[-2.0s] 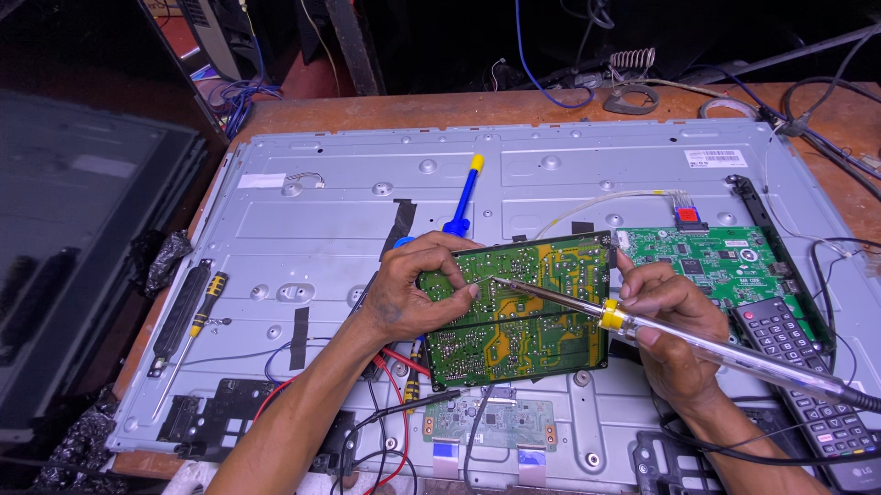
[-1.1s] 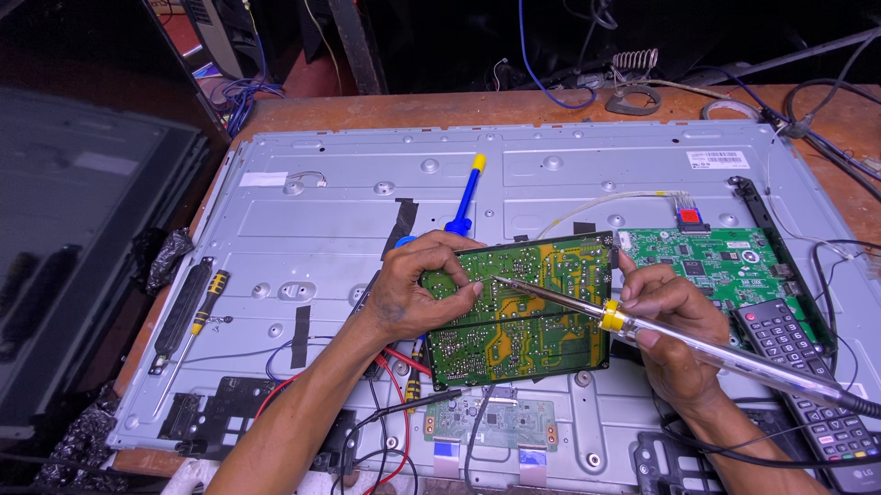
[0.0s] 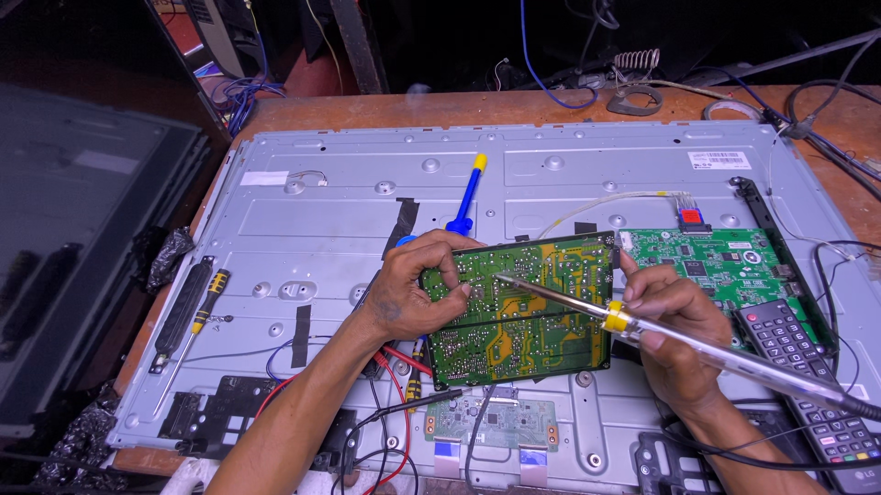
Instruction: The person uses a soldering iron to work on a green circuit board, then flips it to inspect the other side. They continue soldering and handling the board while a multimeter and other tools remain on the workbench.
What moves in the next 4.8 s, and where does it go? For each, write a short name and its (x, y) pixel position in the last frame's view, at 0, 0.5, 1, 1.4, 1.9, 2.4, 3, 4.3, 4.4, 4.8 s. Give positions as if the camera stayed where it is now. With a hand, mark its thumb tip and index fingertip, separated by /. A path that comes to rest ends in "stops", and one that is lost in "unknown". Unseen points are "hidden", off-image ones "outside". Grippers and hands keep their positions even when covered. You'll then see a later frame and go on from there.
left hand: (465, 289)/(450, 288) (468, 287)/(452, 287) (471, 287)/(453, 287) (474, 284)/(455, 287) (478, 286)/(457, 292) (472, 286)/(453, 289) (457, 255)/(453, 256) (401, 217)/(402, 238) (398, 238)/(404, 251) (423, 257)/(421, 256)
right hand: (644, 334)/(643, 316) (626, 335)/(618, 318) (627, 336)/(617, 317) (624, 337)/(617, 318) (625, 337)/(618, 319) (634, 336)/(626, 315) (626, 337)/(619, 319) (647, 337)/(642, 316) stops

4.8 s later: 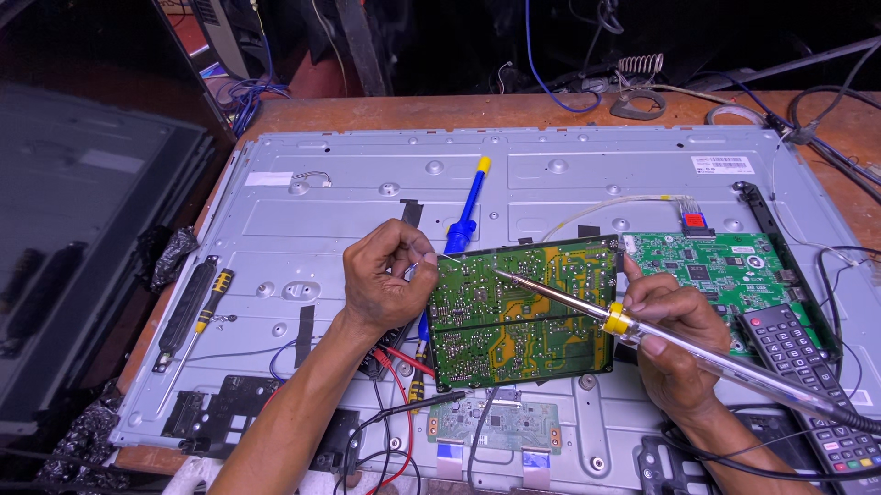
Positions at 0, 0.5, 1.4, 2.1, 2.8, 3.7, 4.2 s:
soldering iron with yellow collar: (665, 340) (664, 339) (654, 342) stops
thin solder wire: (449, 258) (454, 261) (471, 256) (473, 255) (474, 257) hidden hidden
left hand: (427, 258)/(425, 258) (442, 270)/(433, 269) (457, 261)/(449, 262) (457, 259)/(448, 262) (459, 259)/(450, 264) (468, 262)/(456, 269) (469, 264)/(452, 272)
right hand: (649, 339)/(641, 317) (650, 339)/(643, 317) (636, 338)/(629, 319) (626, 333)/(620, 315) stops

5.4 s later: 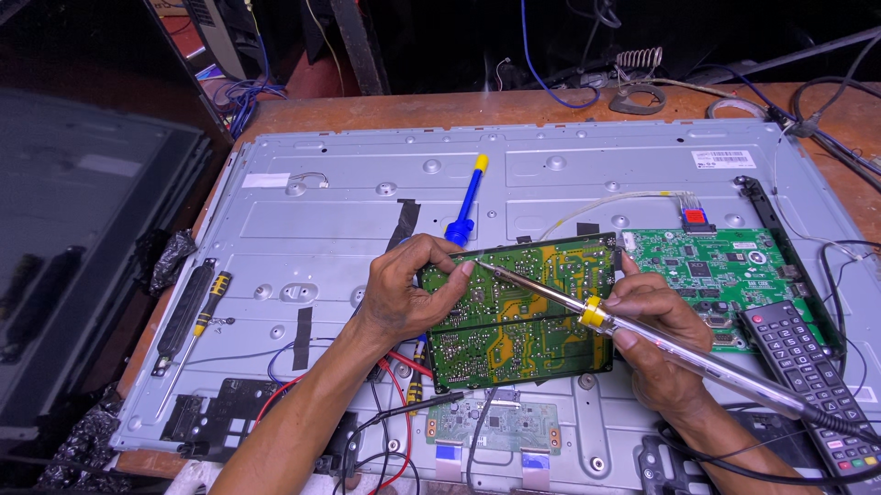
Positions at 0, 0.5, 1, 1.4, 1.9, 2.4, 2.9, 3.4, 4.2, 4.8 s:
soldering iron with yellow collar: (647, 340) (647, 336) (657, 338) (653, 337) (647, 338) (648, 338) (656, 338) (665, 326) (658, 322) (659, 311)
left hand: (467, 264)/(450, 273) (465, 266)/(448, 274) (444, 241)/(439, 252) (457, 244)/(455, 246) (458, 244)/(463, 241) (457, 245)/(462, 242) (459, 245)/(462, 241) (458, 243)/(466, 240) (450, 244)/(459, 237) (447, 245)/(457, 237)
right hand: (620, 330)/(616, 313) (628, 334)/(624, 314) (637, 334)/(635, 310) (628, 330)/(624, 313) (621, 331)/(616, 311) (624, 333)/(617, 312) (637, 335)/(631, 312) (648, 324)/(637, 299) (637, 314)/(628, 291) (641, 300)/(629, 283)

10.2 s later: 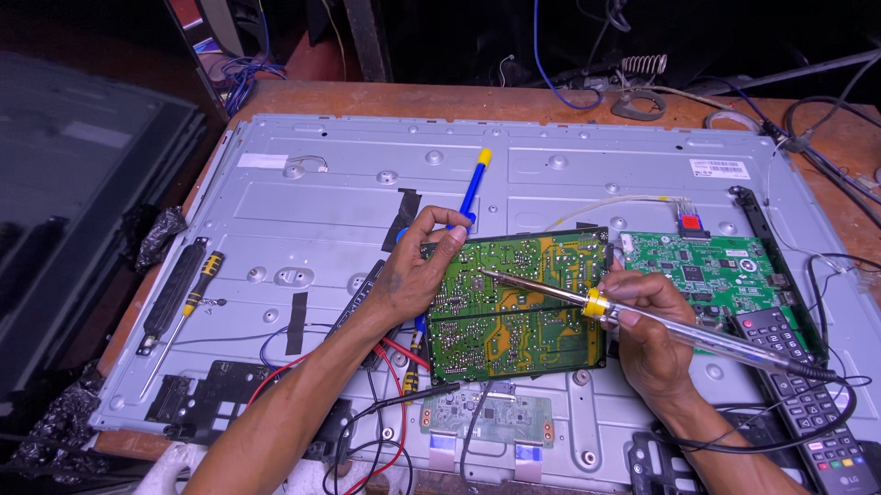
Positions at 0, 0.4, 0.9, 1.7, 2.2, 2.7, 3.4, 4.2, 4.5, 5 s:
soldering iron with yellow collar: (646, 320) (644, 321) (643, 320) (660, 315) (655, 316) (644, 319) (643, 317) (645, 320) (645, 320) (664, 295)
right hand: (626, 313)/(617, 296) (625, 314)/(619, 297) (626, 312)/(614, 295) (644, 307)/(636, 292) (640, 311)/(629, 295) (626, 313)/(614, 295) (626, 311)/(614, 293) (627, 313)/(615, 298) (628, 313)/(617, 297) (658, 284)/(637, 260)

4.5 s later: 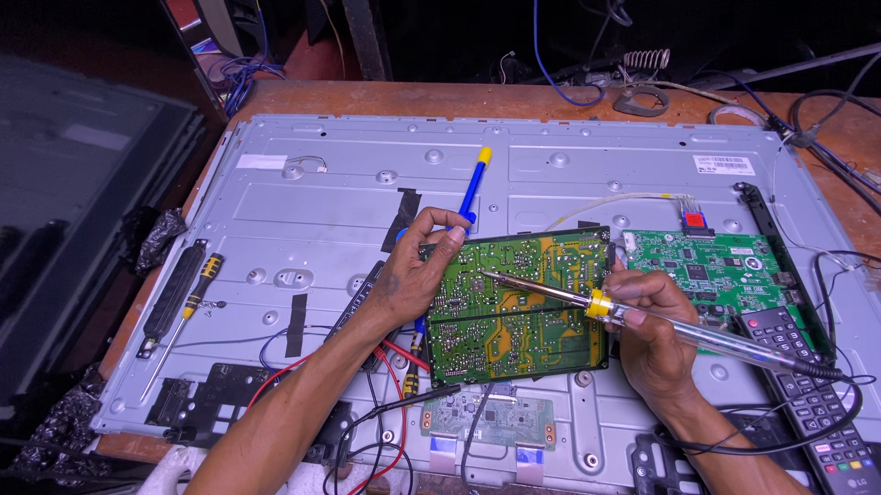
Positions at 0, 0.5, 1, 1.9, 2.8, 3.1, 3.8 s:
green and yellow circuit board: (518, 305) (519, 303) (526, 303) (538, 255) (608, 298) (583, 291) (563, 288)
soldering iron with yellow collar: (648, 320) (667, 295) (667, 274) (656, 262) (709, 284) (693, 279) (672, 277)
left hand: (453, 233)/(462, 227) (451, 224)/(463, 222) (478, 249)/(476, 221) (472, 196)/(455, 169) (601, 396)/(610, 401) (603, 392)/(621, 387) (497, 330)/(499, 274)
right hand: (631, 313)/(619, 297) (661, 284)/(640, 260) (668, 269)/(665, 230) (607, 280)/(651, 225) (646, 318)/(720, 250) (630, 297)/(709, 236) (620, 305)/(689, 242)

